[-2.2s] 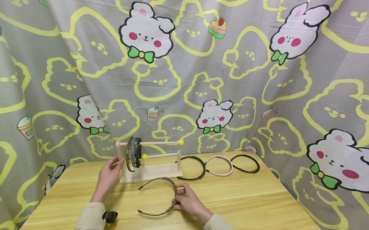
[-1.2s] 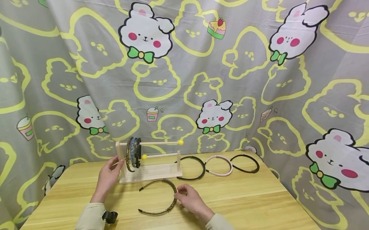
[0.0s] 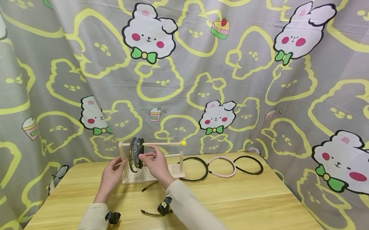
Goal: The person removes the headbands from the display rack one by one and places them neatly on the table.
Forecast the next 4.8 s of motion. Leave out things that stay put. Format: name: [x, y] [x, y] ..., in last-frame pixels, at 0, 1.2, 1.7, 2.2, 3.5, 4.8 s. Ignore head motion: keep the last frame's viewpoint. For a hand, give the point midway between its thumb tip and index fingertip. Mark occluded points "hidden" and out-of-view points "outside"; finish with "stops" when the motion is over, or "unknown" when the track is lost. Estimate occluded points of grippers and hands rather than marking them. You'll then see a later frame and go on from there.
black toothed headband: [141, 152] [154, 145] [171, 141] [171, 145] [188, 156] [192, 159]
blue patterned headband: [136, 152] [143, 153] [154, 151] [164, 154] [170, 154] [190, 169]
right hand: [141, 150] [164, 142] [184, 140] [184, 143] [200, 158] [206, 161]

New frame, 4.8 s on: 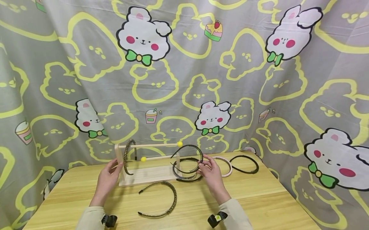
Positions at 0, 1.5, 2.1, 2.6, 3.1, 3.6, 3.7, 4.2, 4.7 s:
black toothed headband: [188, 159] [198, 194] [200, 196] [196, 198] stops
blue patterned headband: [186, 170] [186, 170] [186, 170] [186, 170] [186, 170] [186, 169] [186, 169] [183, 167] [179, 159]
right hand: [201, 161] [213, 199] [216, 200] [211, 184] [185, 166] [180, 176] [180, 176] [181, 175] [177, 170]

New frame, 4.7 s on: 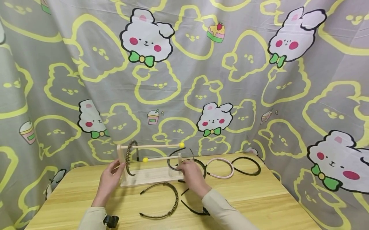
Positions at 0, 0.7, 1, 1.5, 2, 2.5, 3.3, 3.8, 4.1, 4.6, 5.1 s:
blue patterned headband: [180, 160] [169, 160] [168, 164] [170, 176] [190, 177] [223, 174] [235, 181] [233, 188] [234, 190] [232, 194] [230, 194]
right hand: [179, 171] [169, 171] [169, 180] [176, 193] [200, 183] [241, 169] [254, 186] [252, 191] [252, 192] [250, 195] [248, 195]

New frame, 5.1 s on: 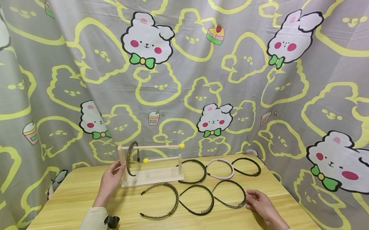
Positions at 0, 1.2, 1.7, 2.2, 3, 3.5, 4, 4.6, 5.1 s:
gold and brown toothed headband: [132, 158] [132, 158] [132, 158] [132, 158] [134, 155] [134, 159] [136, 158] [144, 154] [155, 149]
right hand: [248, 196] [190, 153] [157, 149] [135, 148] [131, 152] [130, 150] [132, 152] [150, 149] [166, 147]

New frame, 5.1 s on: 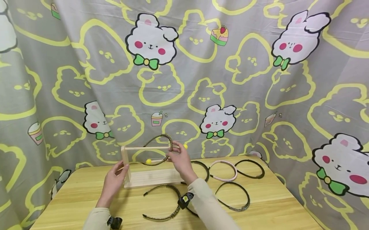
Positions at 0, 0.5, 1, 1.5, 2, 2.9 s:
gold and brown toothed headband: [158, 149] [171, 146] [187, 146] [206, 151] [235, 164] [267, 184]
right hand: [169, 148] [185, 146] [202, 148] [223, 153] [254, 167] [289, 190]

